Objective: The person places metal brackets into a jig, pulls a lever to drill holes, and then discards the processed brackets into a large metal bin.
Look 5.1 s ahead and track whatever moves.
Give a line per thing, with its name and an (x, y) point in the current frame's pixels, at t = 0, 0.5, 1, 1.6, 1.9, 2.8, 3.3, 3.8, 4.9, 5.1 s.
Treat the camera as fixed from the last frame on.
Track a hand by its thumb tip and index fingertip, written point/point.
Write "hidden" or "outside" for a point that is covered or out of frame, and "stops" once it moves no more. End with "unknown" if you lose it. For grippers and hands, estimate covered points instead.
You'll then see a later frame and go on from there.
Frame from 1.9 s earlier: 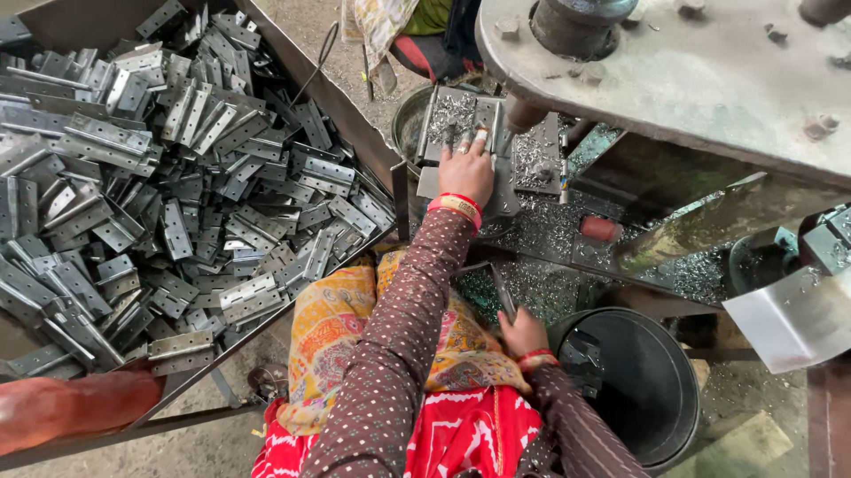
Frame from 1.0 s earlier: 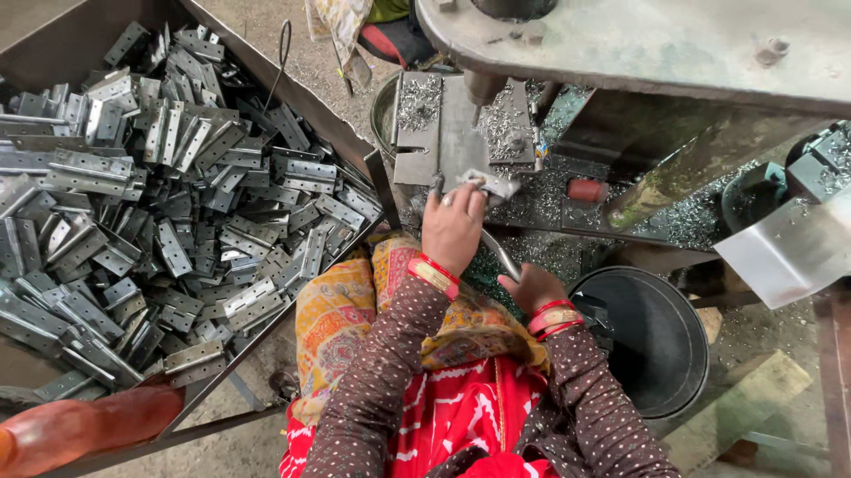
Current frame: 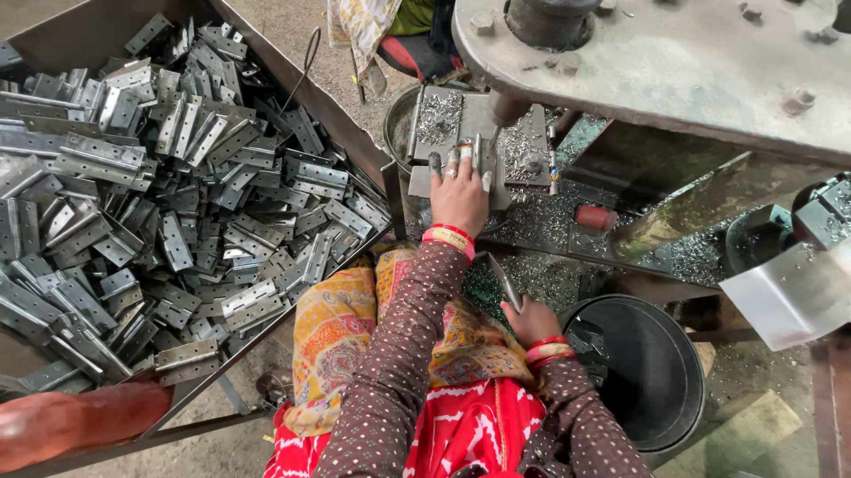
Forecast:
curved metal lever handle: (505, 283) (511, 272) (507, 285) (506, 284) (514, 279) (513, 280) (517, 257) (522, 259) (516, 272) (512, 270)
steel hinge bracket: (477, 159) (480, 161) (482, 157) (481, 146) (487, 133) (482, 123) stops
steel hinge bracket: (187, 360) (187, 360) (187, 360) (187, 360) (187, 360) (187, 360) (187, 360) (184, 359) (475, 185) (485, 198)
left hand: (478, 184)/(472, 173) (478, 186)/(473, 177) (477, 189)/(473, 181) (479, 178)/(475, 175) (483, 164)/(480, 162) (482, 175)/(481, 174) (246, 309)/(246, 308) (211, 374)/(205, 340) (488, 206)/(461, 176) (494, 230)/(476, 206)
right hand: (503, 302)/(523, 308) (509, 297)/(531, 303) (504, 304)/(520, 308) (506, 304)/(523, 307) (511, 302)/(529, 307) (506, 299)/(523, 298) (518, 289)/(543, 300) (521, 289)/(543, 300) (513, 298)/(535, 300) (512, 298)/(537, 303)

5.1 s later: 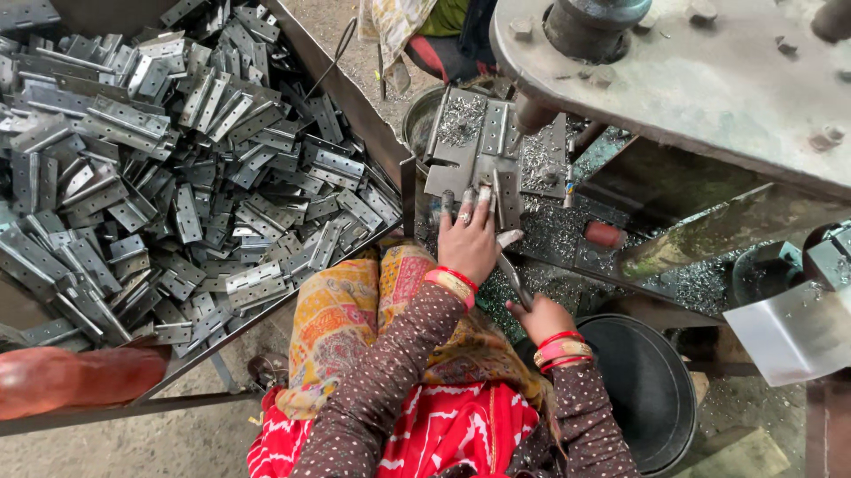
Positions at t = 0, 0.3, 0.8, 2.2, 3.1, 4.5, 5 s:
curved metal lever handle: (512, 276) (513, 277) (507, 293) (510, 293) (511, 278) (510, 283) (505, 285)
steel hinge bracket: (496, 199) (496, 184) (496, 166) (501, 141) (503, 154) (470, 174) (494, 170)
left hand: (500, 233)/(485, 207) (502, 212)/(493, 200) (492, 191)/(490, 181) (495, 175)/(494, 175) (496, 195)/(497, 190) (493, 201)/(479, 172) (493, 195)/(489, 181)

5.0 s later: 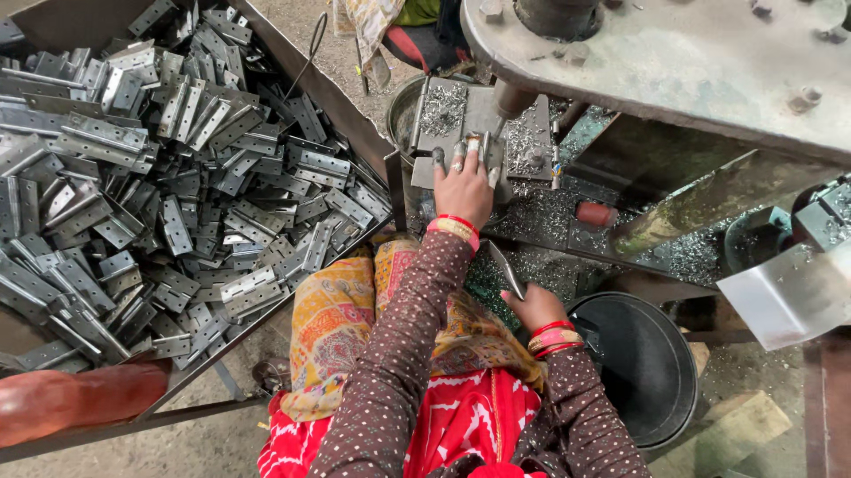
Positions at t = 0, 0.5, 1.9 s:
steel hinge bracket: (481, 155) (484, 150) (490, 141)

